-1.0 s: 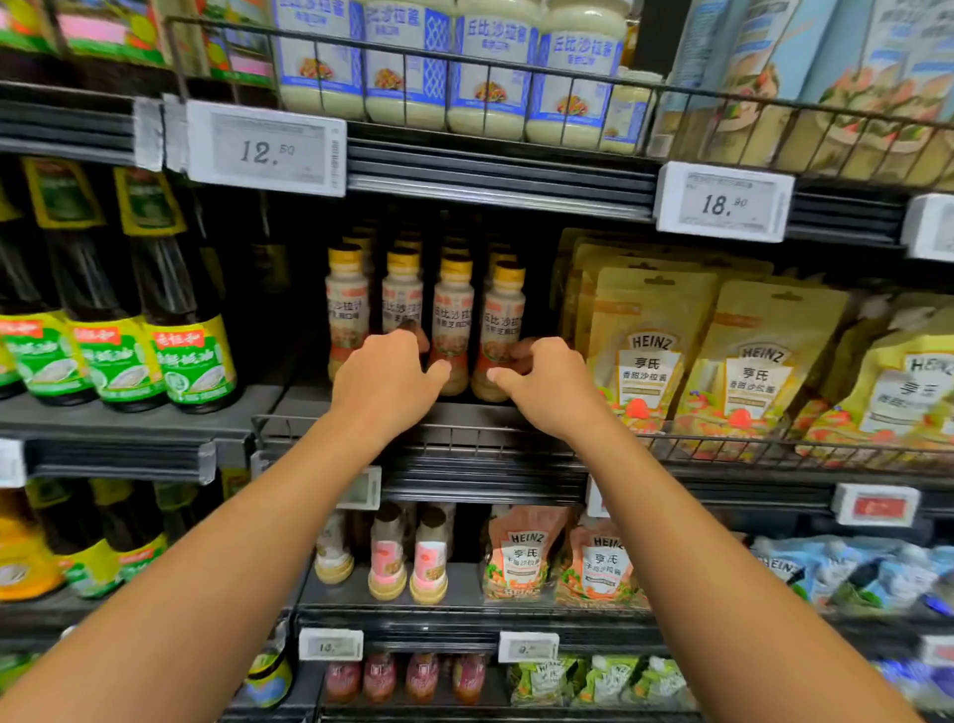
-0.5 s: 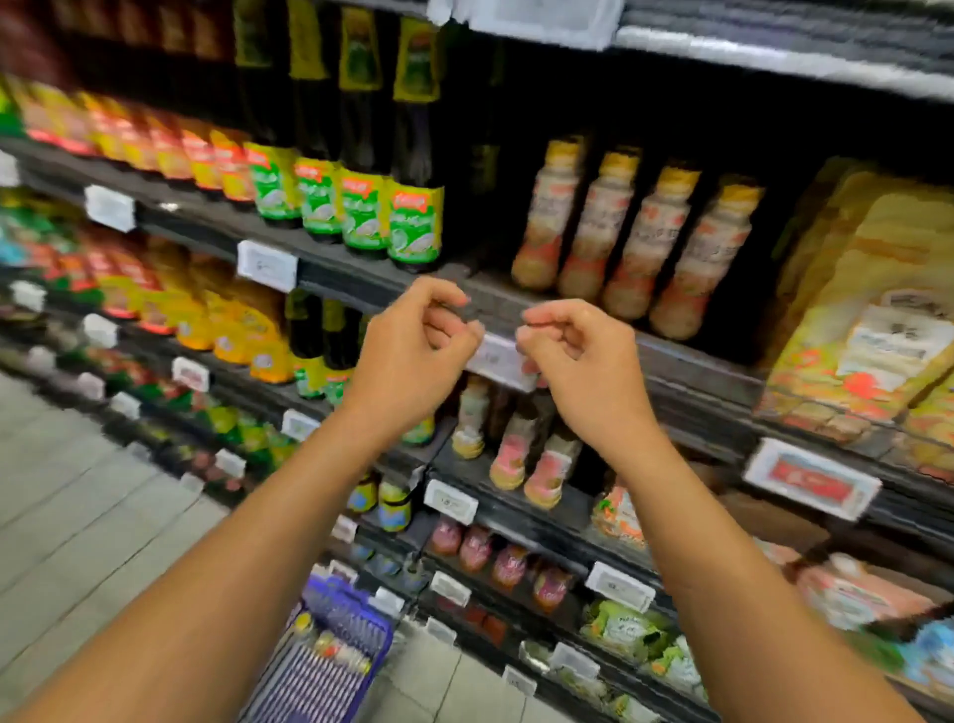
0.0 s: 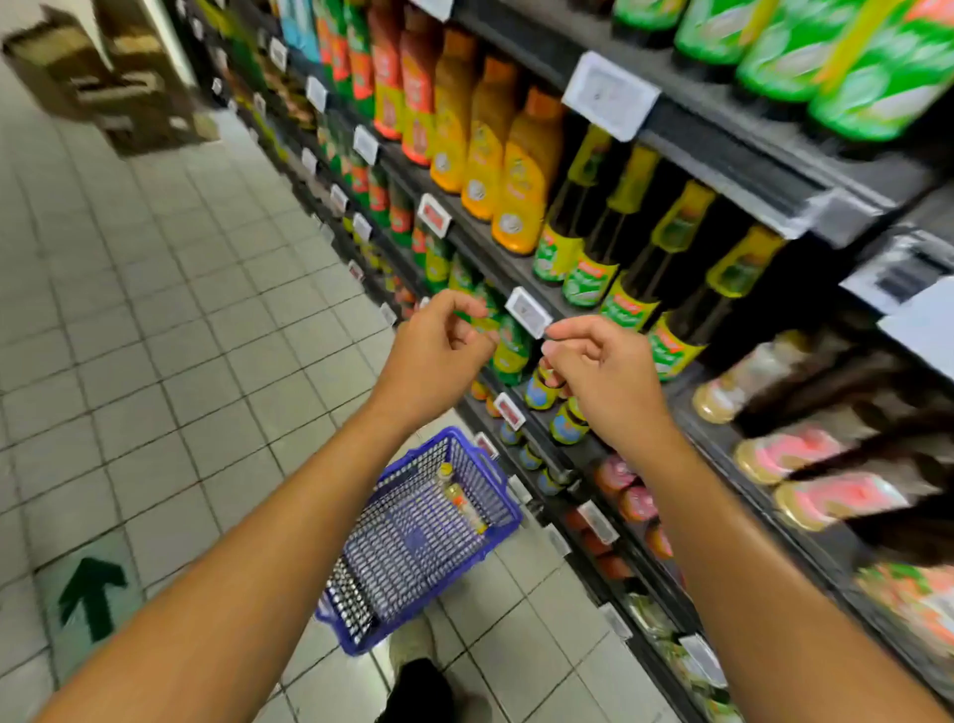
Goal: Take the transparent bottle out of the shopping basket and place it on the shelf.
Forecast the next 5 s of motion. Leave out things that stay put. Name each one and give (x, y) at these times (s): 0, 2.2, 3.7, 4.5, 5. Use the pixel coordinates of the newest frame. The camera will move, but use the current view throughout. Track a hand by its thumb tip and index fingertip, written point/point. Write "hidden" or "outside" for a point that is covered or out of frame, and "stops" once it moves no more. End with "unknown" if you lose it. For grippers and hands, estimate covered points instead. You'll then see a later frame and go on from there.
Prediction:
clear salad dressing bottle with yellow cap: (446, 477) (428, 501) (390, 557) (360, 450) (376, 344)
clear salad dressing bottle with yellow cap: (467, 510) (461, 521) (433, 543) (412, 451) (427, 370)
left hand: (491, 333)/(484, 322) (434, 505)/(427, 491) (399, 550)/(393, 560) (371, 460)/(378, 460) (387, 353)/(397, 350)
right hand: (549, 350)/(549, 345) (441, 511)/(450, 495) (422, 546)/(427, 545) (407, 464)/(397, 459) (413, 376)/(407, 372)

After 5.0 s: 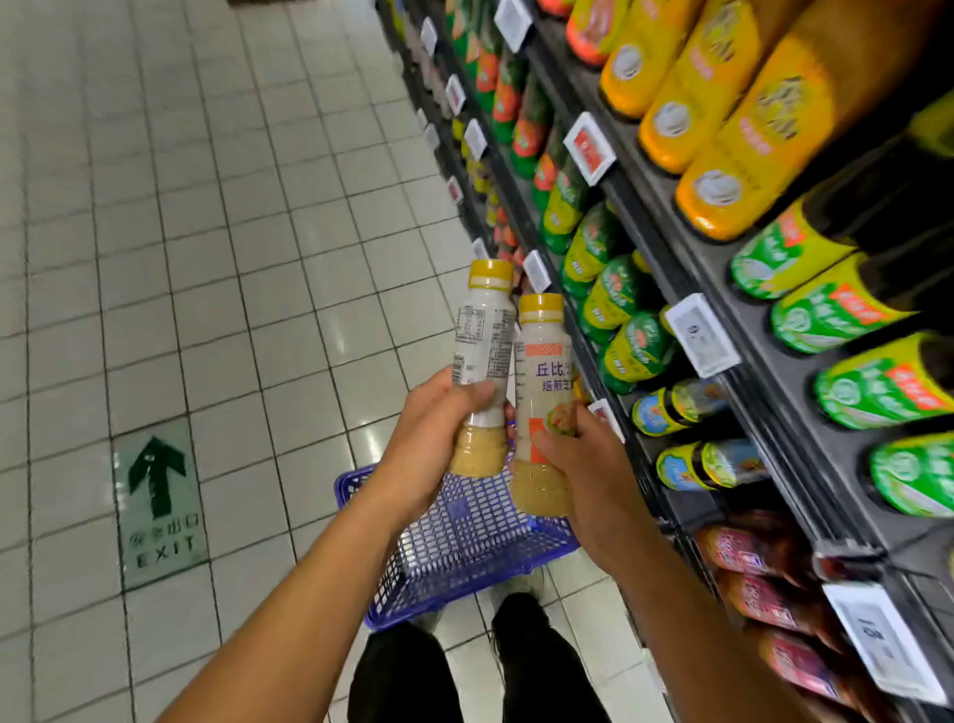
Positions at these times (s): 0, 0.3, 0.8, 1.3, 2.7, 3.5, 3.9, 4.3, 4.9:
clear salad dressing bottle with yellow cap: (483, 368) (612, 337) hidden hidden hidden hidden hidden hidden hidden
clear salad dressing bottle with yellow cap: (543, 405) (680, 422) hidden hidden hidden hidden hidden hidden hidden
left hand: (497, 388)/(511, 383) (612, 374)/(650, 362) unknown
right hand: (528, 436)/(517, 415) (648, 458)/(640, 404) unknown

